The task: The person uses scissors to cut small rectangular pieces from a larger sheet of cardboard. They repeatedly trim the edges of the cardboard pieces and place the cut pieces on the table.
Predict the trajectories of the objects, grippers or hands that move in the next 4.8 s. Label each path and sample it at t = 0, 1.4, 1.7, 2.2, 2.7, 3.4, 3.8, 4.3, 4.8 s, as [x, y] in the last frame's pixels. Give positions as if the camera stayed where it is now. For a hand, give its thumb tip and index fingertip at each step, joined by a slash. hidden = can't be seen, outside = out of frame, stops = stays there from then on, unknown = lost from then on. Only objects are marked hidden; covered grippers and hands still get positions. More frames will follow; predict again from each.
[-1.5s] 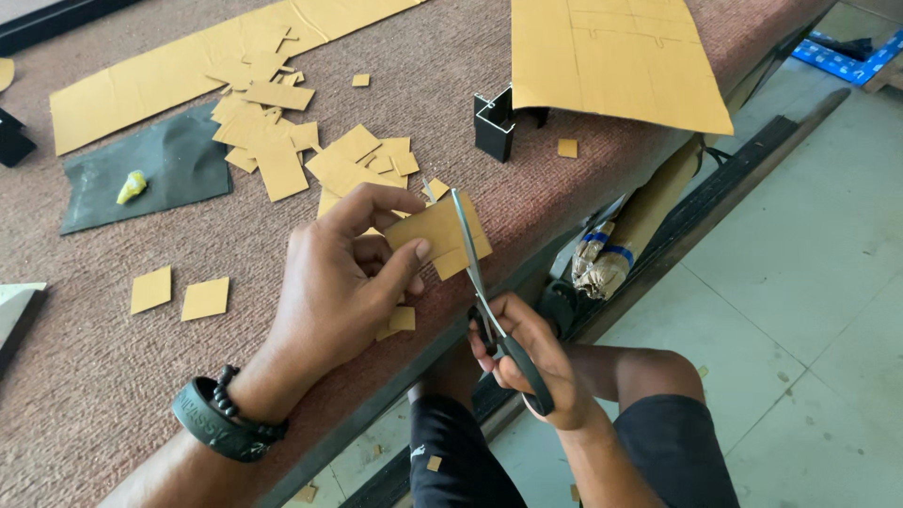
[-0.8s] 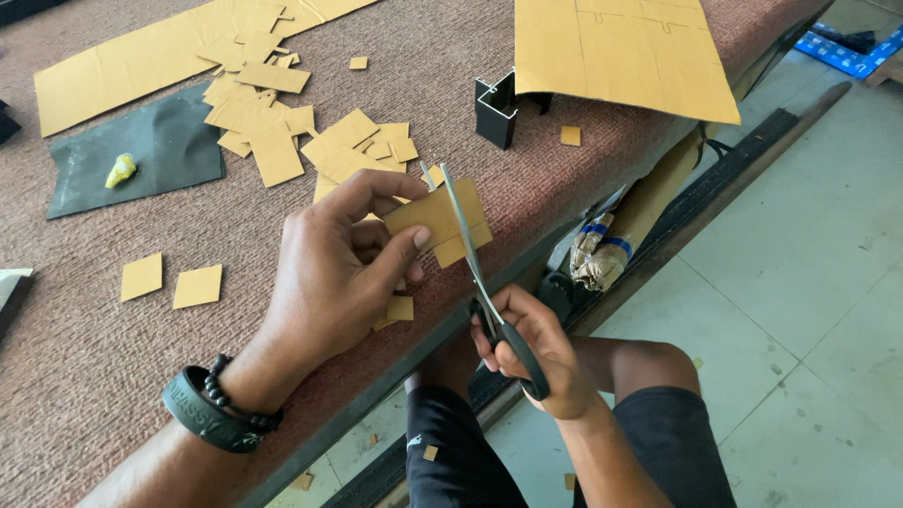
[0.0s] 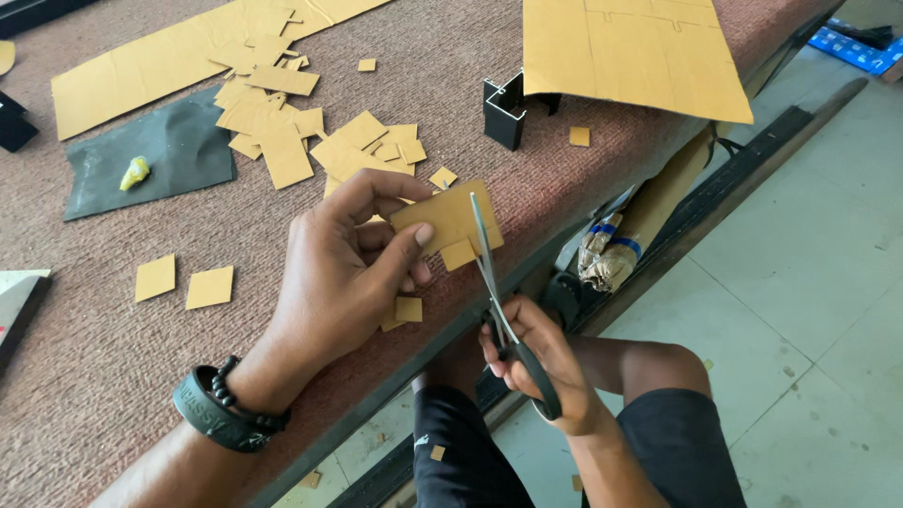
black-handled scissors: [498, 308] [492, 299] [493, 298] [481, 294] [490, 303] [484, 297] [512, 308] [508, 312] [486, 317]
small cardboard piece with a tab: [449, 223] [450, 224] [448, 236] [419, 209] [443, 247] [444, 247] [391, 223] [418, 202] [450, 200]
left hand: [428, 228]/[429, 204] [429, 233]/[429, 210] [434, 235]/[420, 225] [418, 222]/[395, 180] [454, 263]/[442, 247] [456, 263]/[440, 248] [403, 235]/[383, 230] [437, 249]/[438, 232] [439, 250]/[433, 237]
right hand: [512, 366]/[492, 336] [502, 352]/[490, 333] [512, 359]/[485, 332] [482, 343]/[476, 313] [497, 355]/[483, 321] [483, 343]/[472, 313] [528, 372]/[511, 336] [518, 370]/[520, 357] [502, 377]/[486, 343]

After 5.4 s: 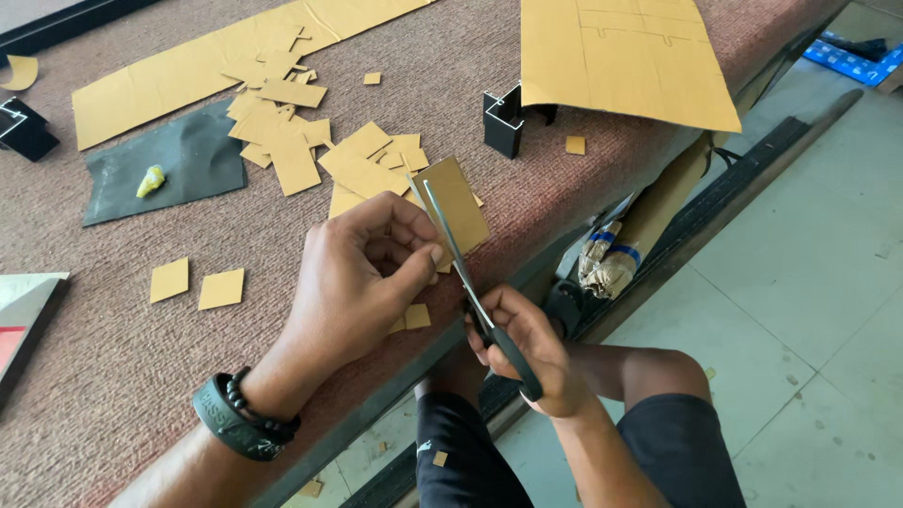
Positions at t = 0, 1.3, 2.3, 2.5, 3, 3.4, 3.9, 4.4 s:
black-handled scissors: [476, 303] [471, 298] [472, 302] [480, 313] [495, 311] [511, 313] [553, 285] [594, 337]
small cardboard piece with a tab: [451, 207] [459, 213] [464, 220] [455, 206] [457, 199] [481, 193] [443, 255] [502, 333]
left hand: [433, 252]/[434, 249] [434, 246]/[437, 249] [438, 250]/[440, 252] [429, 242]/[432, 242] [419, 247]/[424, 209] [421, 250]/[442, 224] [415, 241]/[419, 249] [479, 322]/[478, 322]
right hand: [492, 349]/[473, 326] [487, 351]/[472, 331] [482, 361]/[467, 327] [494, 370]/[474, 342] [502, 366]/[498, 351] [527, 371]/[505, 355] [557, 350]/[536, 332] [566, 307]/[558, 251]

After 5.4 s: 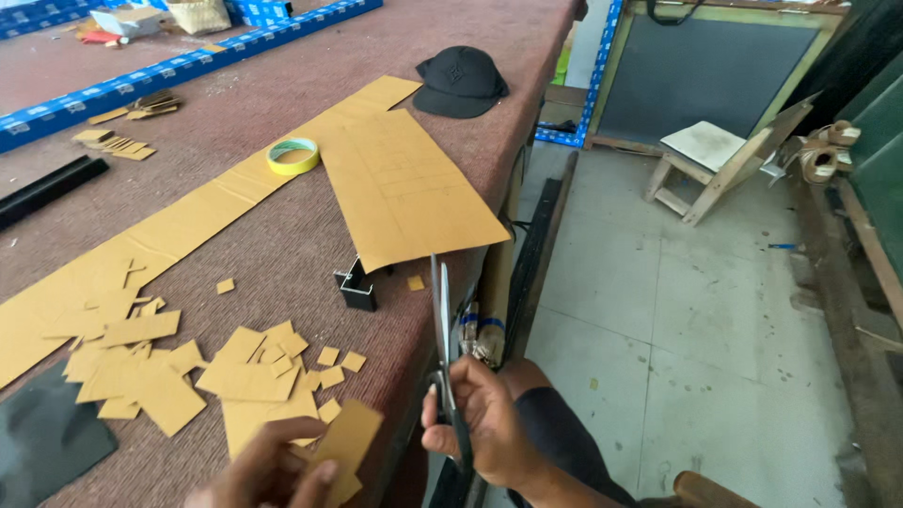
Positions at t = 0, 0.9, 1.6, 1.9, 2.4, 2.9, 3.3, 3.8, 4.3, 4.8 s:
black-handled scissors: [446, 370] [542, 390] [533, 390] [527, 392] [528, 396] [526, 395] [523, 396] stops
bunch of tiny cardboard offcuts: hidden [328, 398] [328, 398] [328, 398] [328, 398] [328, 398] [361, 372] [355, 398] [330, 380] [305, 362]
left hand: [330, 457]/[323, 437] [284, 367]/[264, 307] [168, 392]/[161, 346] [202, 480]/[186, 414] outside [393, 424]/[311, 368] [399, 363]/[362, 345] [376, 391]/[371, 392] [232, 381]/[206, 398] [241, 385]/[209, 415]
right hand: [422, 433]/[441, 396] [536, 424]/[554, 417] [533, 423]/[550, 416] [521, 417]/[542, 409] [527, 426]/[546, 414] [526, 428]/[544, 418] [527, 433]/[544, 419] stops

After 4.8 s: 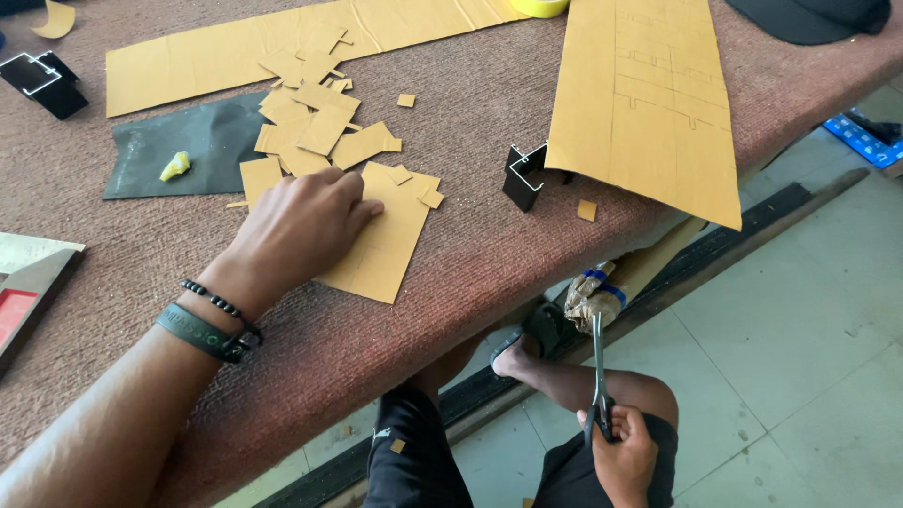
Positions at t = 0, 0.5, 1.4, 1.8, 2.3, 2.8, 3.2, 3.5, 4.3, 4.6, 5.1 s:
pencil-marked cardboard rectangle: [384, 240] [384, 240] [384, 240] [384, 240] [384, 240] [384, 240] [384, 240] [384, 240] [420, 215] [393, 231] [382, 232]
bunch of tiny cardboard offcuts: [439, 215] [428, 187] [420, 172] stops
left hand: [381, 203]/[345, 211] [444, 163]/[436, 152] [317, 221]/[360, 212] [376, 218]/[400, 195] [321, 175]/[349, 138] [374, 154]/[397, 120] [347, 140]/[364, 117] [341, 133]/[392, 112] [432, 235]/[408, 152] [397, 261]/[380, 202] [450, 215]/[401, 143]

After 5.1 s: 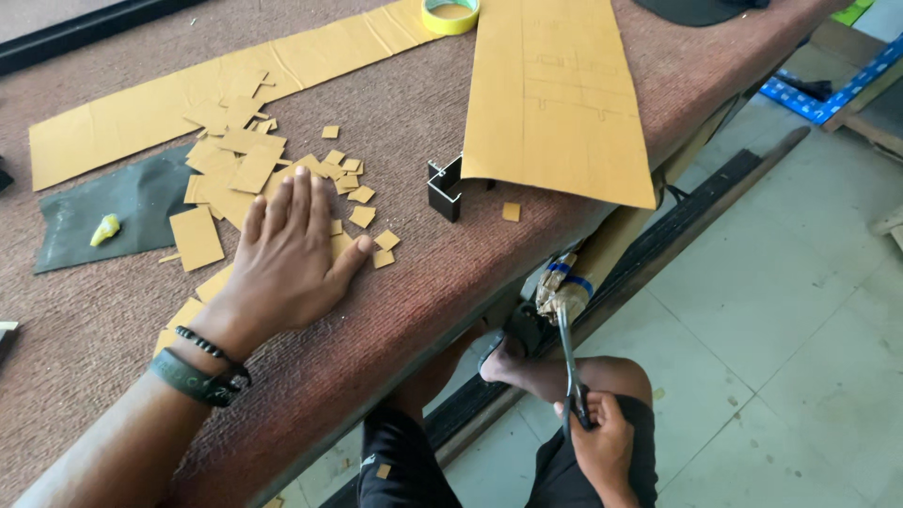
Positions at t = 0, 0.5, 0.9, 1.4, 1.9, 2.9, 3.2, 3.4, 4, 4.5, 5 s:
pencil-marked cardboard rectangle: [275, 268] [311, 267] stops
bunch of tiny cardboard offcuts: [354, 195] [354, 195] [354, 195] [354, 195] [368, 200] [405, 232] [412, 236] [422, 242] stops
left hand: [373, 237]/[320, 175] [344, 113]/[344, 114] [337, 167]/[342, 132] [276, 184]/[292, 176] [383, 207]/[366, 159] [431, 248]/[419, 204] [429, 248]/[426, 227] [431, 256]/[423, 240] [394, 250]/[367, 162] [425, 265]/[408, 195] [450, 303]/[442, 221]

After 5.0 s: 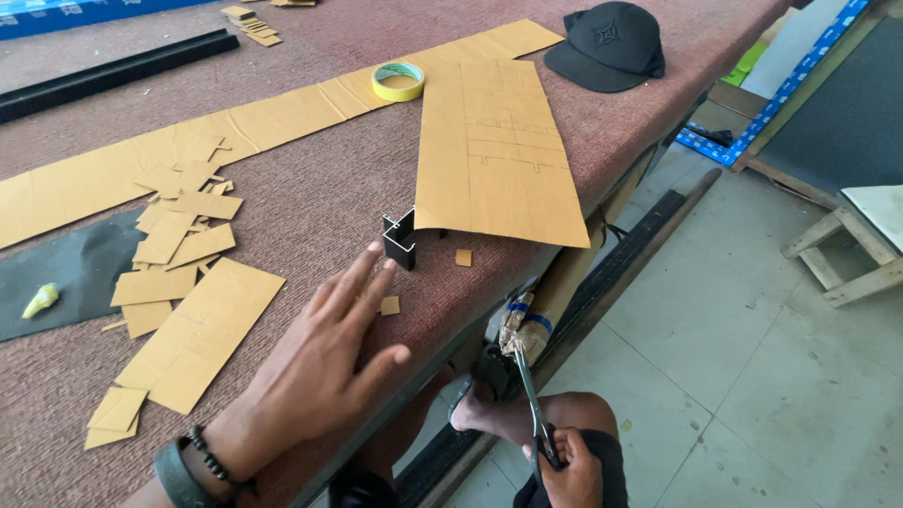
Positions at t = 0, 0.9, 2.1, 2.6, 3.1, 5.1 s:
bunch of tiny cardboard offcuts: [378, 308] [384, 360] hidden hidden hidden hidden
left hand: [408, 347]/[397, 270] [406, 346]/[383, 342] [351, 316]/[366, 306] [451, 275]/[469, 232] [468, 260]/[468, 270] unknown

